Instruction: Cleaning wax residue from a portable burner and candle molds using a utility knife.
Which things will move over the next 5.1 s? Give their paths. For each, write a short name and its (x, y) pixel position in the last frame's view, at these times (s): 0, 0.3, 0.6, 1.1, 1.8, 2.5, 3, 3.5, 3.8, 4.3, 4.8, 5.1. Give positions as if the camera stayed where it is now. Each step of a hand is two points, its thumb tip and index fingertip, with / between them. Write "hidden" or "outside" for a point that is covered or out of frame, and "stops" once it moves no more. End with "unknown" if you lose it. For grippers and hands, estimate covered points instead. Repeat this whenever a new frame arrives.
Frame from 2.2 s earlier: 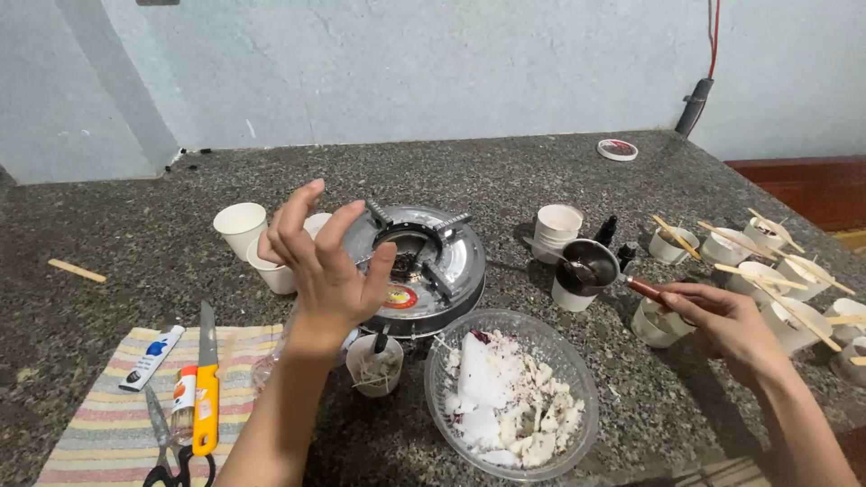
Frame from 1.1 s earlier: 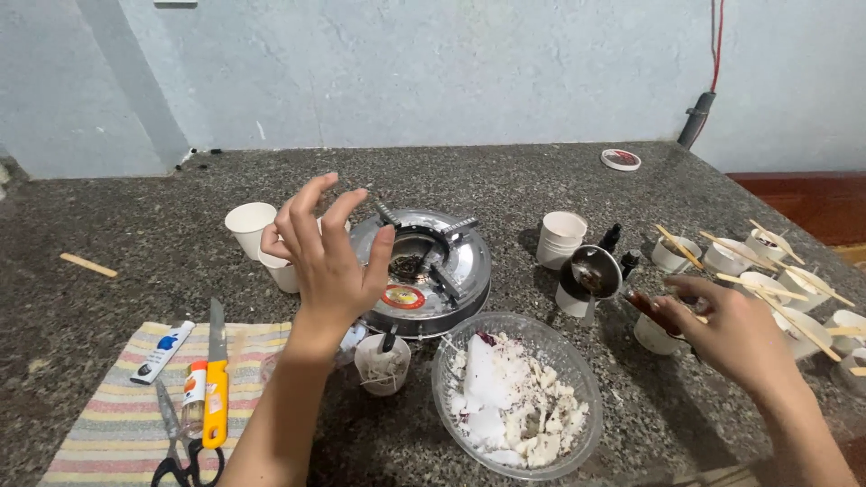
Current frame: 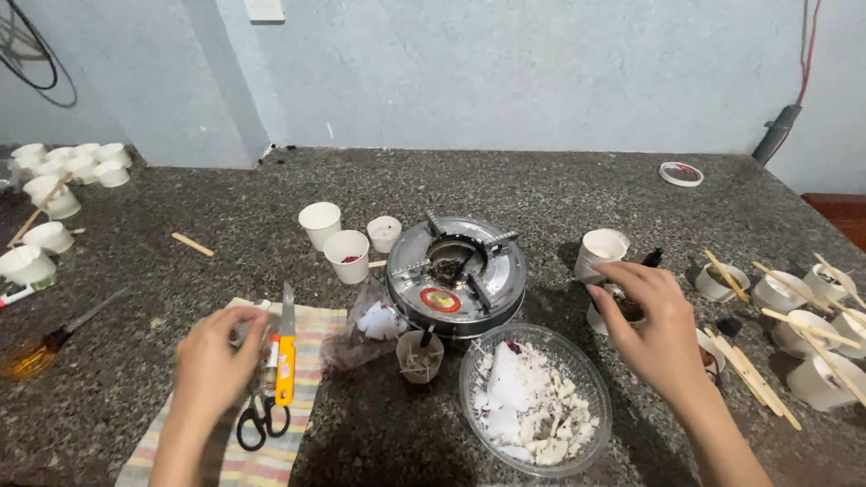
yellow-handled knife: (287, 346) (287, 346) (286, 346) (286, 277) hidden hidden (445, 209) (523, 208) (526, 221) (496, 236) (513, 243) (511, 243)
left hand: (268, 322)/(270, 317) (278, 358)/(276, 358) (295, 364)/(271, 384) (295, 316)/(296, 305) (444, 240)/(423, 252) (445, 259)/(433, 255) (429, 228)/(433, 227) (457, 323)/(406, 254) (447, 362)/(406, 288) (417, 351)/(399, 313) (376, 227)/(380, 214) (334, 240)/(342, 222)
right hand: (594, 295)/(595, 269) (568, 297)/(566, 286) (539, 300)/(537, 287) (528, 295)/(527, 284) (498, 309)/(503, 301) (505, 306)/(507, 297) (475, 249)/(475, 249) (504, 223)/(492, 231) (557, 216)/(542, 219) (512, 215)/(515, 228) (532, 231)/(531, 238) (536, 238)/(532, 244)

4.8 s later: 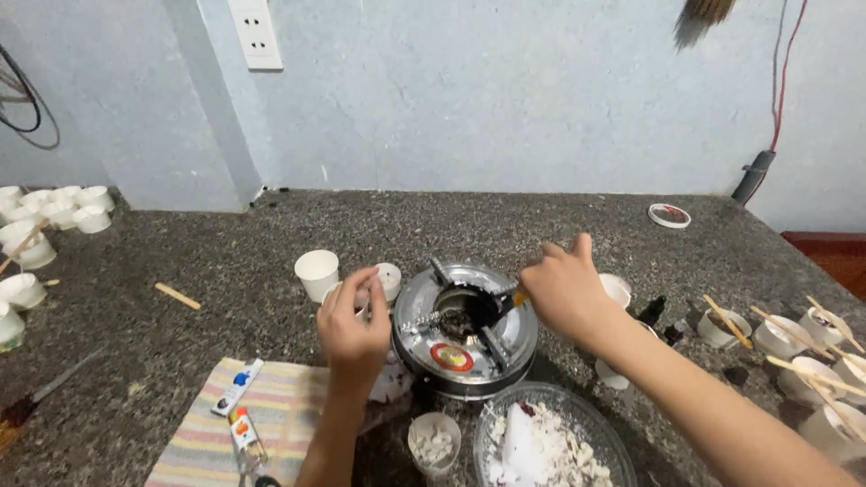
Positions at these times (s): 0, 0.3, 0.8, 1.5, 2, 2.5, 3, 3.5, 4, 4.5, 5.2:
speckled translucent plastic cup: (387, 279) (387, 279) (387, 279) (387, 279) (387, 279) (387, 279) (387, 279) (387, 279) (391, 268) (346, 303) (294, 368)
left hand: (377, 287)/(380, 274) (330, 301)/(339, 282) (367, 331)/(304, 274) (363, 325)/(305, 278) (361, 325)/(308, 280) (366, 310)/(316, 270) (345, 330)/(330, 324) (343, 303)/(332, 280) (381, 284)/(393, 254) (337, 332)/(352, 274) (309, 397)/(297, 339)
right hand: (537, 286)/(536, 293) (543, 294)/(537, 300) (546, 294)/(539, 303) (548, 306)/(537, 305) (546, 305)/(538, 303) (538, 310)/(531, 306) (547, 312)/(538, 306) stops

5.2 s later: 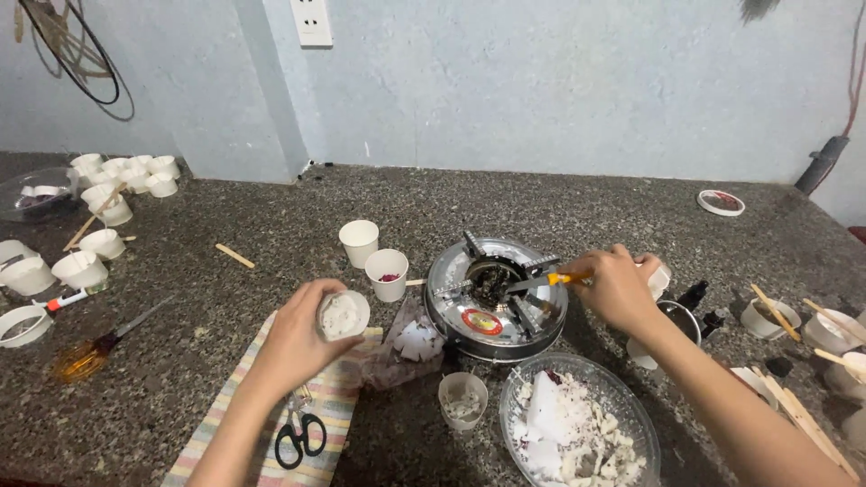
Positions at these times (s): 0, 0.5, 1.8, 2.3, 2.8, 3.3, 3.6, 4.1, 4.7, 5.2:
speckled translucent plastic cup: (342, 315) (387, 343) (465, 351) (425, 344) (397, 352) (443, 357) (479, 350) (513, 339) (541, 312) (547, 325)
left hand: (354, 342)/(346, 291) (400, 384)/(394, 315) (500, 378)/(474, 320) (452, 370)/(420, 322) (425, 372)/(386, 326) (475, 383)/(439, 329) (513, 371)/(488, 323) (546, 359)/(524, 315) (572, 336)/(550, 288) (575, 344)/(555, 301)
right hand: (580, 289)/(572, 281) (567, 295)/(558, 274) (472, 351)/(477, 352) (483, 339)/(478, 328) (464, 382)/(473, 390) (463, 354)/(461, 336) (491, 347)/(511, 351) (540, 345)/(569, 361) (563, 320)/(581, 338) (560, 328)/(596, 350)

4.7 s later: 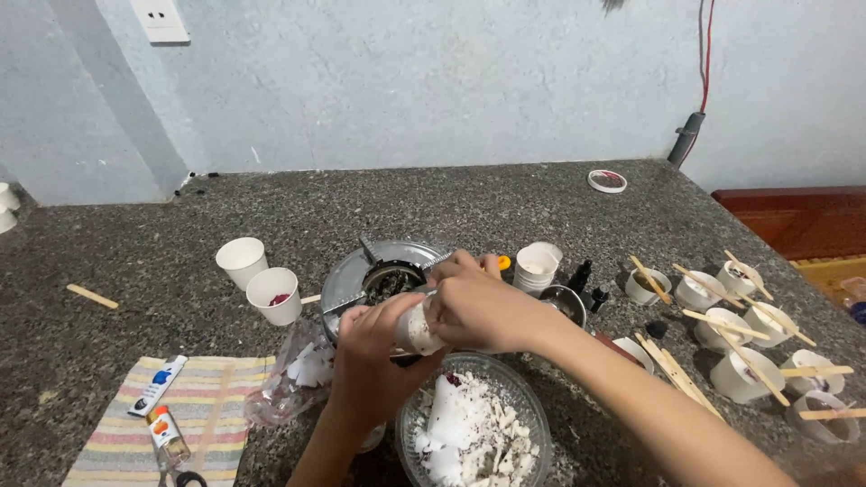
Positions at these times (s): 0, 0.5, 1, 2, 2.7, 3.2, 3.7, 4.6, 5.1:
speckled translucent plastic cup: (418, 326) (420, 341) (416, 342) (316, 300) (320, 302) (308, 299) (258, 293) (152, 308) (172, 311)
translucent plastic cup: hidden hidden hidden (550, 241) (547, 217) (469, 238) (390, 305) (298, 360) (295, 448)
left hand: (450, 347)/(423, 301) (451, 356)/(424, 316) (444, 360)/(416, 319) (341, 317)/(296, 283) (347, 319)/(301, 283) (337, 313)/(288, 284) (296, 294)/(241, 278) (215, 290)/(135, 293) (235, 297)/(159, 293)
right hand: (443, 330)/(461, 345) (434, 342)/(470, 359) (428, 355)/(449, 364) (538, 252)/(538, 238) (554, 239)/(538, 198) (482, 270)/(454, 214) (386, 354)/(371, 292) (303, 387)/(271, 343) (304, 461)/(284, 394)

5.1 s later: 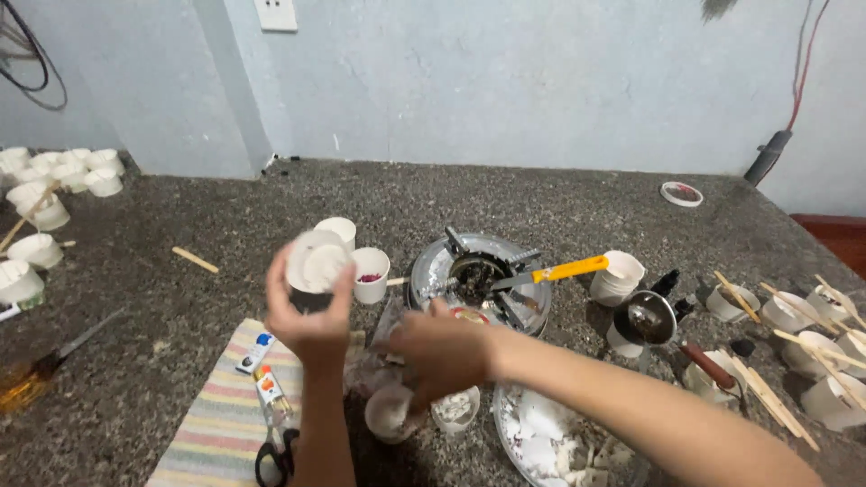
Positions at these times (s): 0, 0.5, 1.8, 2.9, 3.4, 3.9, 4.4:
black-handled scissors: (277, 448) (277, 448) (277, 448) (283, 446) (212, 424) (453, 254) (501, 264)
speckled translucent plastic cup: (317, 266) (453, 284) (619, 262) (625, 258) stops
left hand: (355, 262)/(295, 250) (475, 333)/(426, 258) (397, 275)/(381, 247) (302, 421)/(248, 409) (233, 432)/(213, 412) (454, 282)/(433, 287) (475, 251)/(471, 262)
right hand: (410, 422)/(386, 359) (442, 324)/(437, 249) (602, 247)/(604, 243) (547, 281)/(536, 270) (556, 277)/(536, 265) (538, 273)/(529, 262) (537, 268)/(532, 259)

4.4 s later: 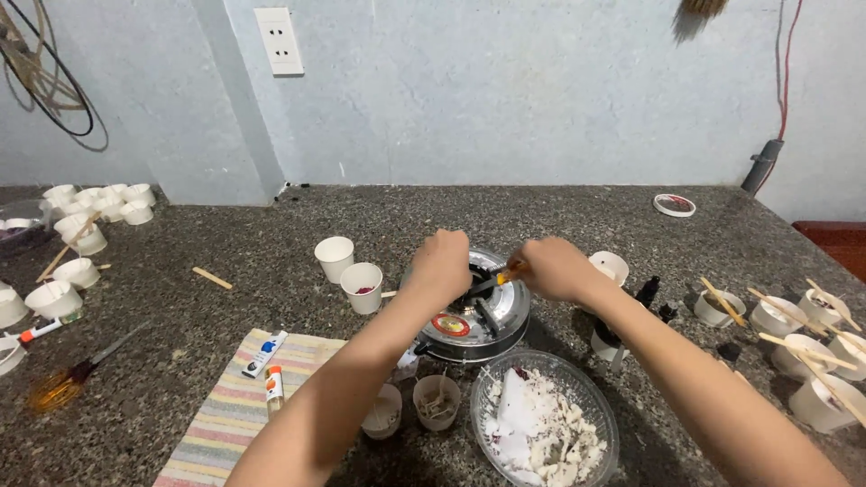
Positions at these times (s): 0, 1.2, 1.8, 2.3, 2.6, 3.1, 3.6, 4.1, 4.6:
yellow-handled knife: (502, 277) (496, 308) (455, 363) (450, 370) (448, 371) (444, 382) (436, 412) (423, 441) (442, 420)
black-handled scissors: (472, 275) hidden (336, 428) (316, 431) (315, 426) (327, 416) (322, 433) (342, 423) (348, 395)
left hand: (454, 265)/(450, 275) (427, 279)/(425, 289) (340, 397)/(329, 406) (337, 404)/(327, 413) (338, 394)/(330, 399) (345, 391)/(335, 393) (347, 389)/(339, 417) (346, 389)/(323, 405) (346, 370)/(342, 380)
right hand: (511, 279)/(509, 272) (517, 312)/(508, 295) (478, 369)/(471, 352) (470, 379)/(467, 369) (461, 378)/(457, 371) (458, 386)/(451, 379) (461, 438)/(451, 427) outside/(436, 440) (484, 451)/(456, 415)

